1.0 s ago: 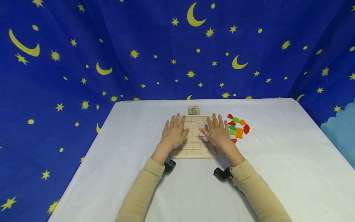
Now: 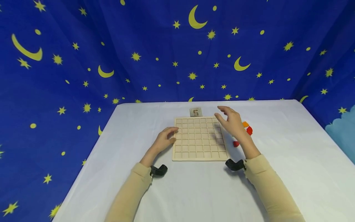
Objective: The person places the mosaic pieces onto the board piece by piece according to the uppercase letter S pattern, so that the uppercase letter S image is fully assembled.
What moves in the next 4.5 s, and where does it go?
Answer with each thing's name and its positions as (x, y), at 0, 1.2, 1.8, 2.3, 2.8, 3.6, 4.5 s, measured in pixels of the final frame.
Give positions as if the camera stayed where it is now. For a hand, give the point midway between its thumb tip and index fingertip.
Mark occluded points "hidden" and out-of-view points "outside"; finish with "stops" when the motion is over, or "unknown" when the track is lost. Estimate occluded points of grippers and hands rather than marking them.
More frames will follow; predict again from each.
red quarter-circle mosaic piece: (232, 119) (232, 119) (232, 119) (231, 118) (231, 118) (228, 111) (211, 114)
right hand: (216, 111) (234, 109) (233, 115) (231, 118) (231, 117) (227, 111) (210, 113)

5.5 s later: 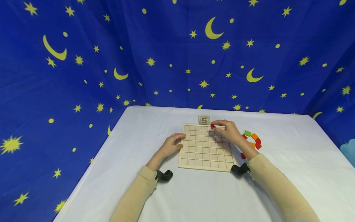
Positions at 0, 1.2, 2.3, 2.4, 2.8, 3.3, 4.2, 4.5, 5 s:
red quarter-circle mosaic piece: (213, 126) (210, 132) stops
right hand: (211, 127) (208, 132) (217, 124) (221, 124) (238, 122) (253, 126) (255, 133) stops

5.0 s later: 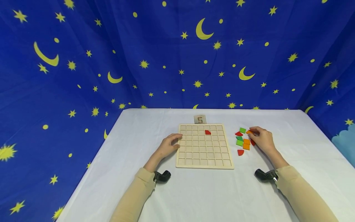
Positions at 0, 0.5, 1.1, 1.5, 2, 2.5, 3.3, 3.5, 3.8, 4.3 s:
orange square mosaic piece: (249, 132) (249, 131) (249, 122) (240, 122) (226, 120) (211, 120) (203, 123) (202, 125) (202, 130) (201, 132)
right hand: (249, 131) (250, 129) (249, 121) (240, 120) (225, 118) (211, 119) (202, 122) (200, 124) (200, 128) (198, 131)

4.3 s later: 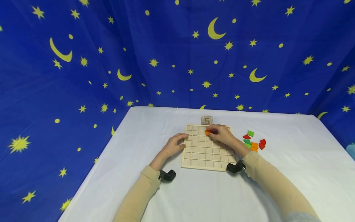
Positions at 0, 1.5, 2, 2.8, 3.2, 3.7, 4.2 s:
right hand: (206, 132) (242, 121) (256, 125) (247, 136) stops

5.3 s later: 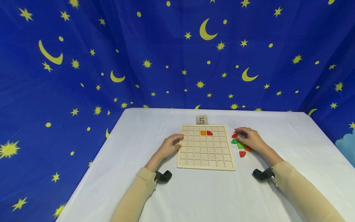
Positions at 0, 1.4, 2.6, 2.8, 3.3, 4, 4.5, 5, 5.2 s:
red quarter-circle mosaic piece: (235, 136) (203, 122) (197, 132) stops
right hand: (235, 134) (203, 121) (196, 131) (196, 131) (196, 131) (202, 122) (237, 118) (246, 127) (247, 129)

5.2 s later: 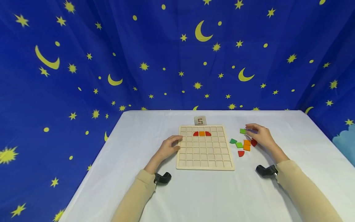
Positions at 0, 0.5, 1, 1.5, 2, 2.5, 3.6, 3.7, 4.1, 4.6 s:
light green square mosaic piece: (243, 131) (242, 131) (243, 125) (227, 126) (206, 132) (197, 134) (195, 139) stops
right hand: (245, 128) (244, 131) (244, 124) (229, 125) (207, 131) (198, 134) (195, 137) (195, 137) (196, 137) (202, 130)

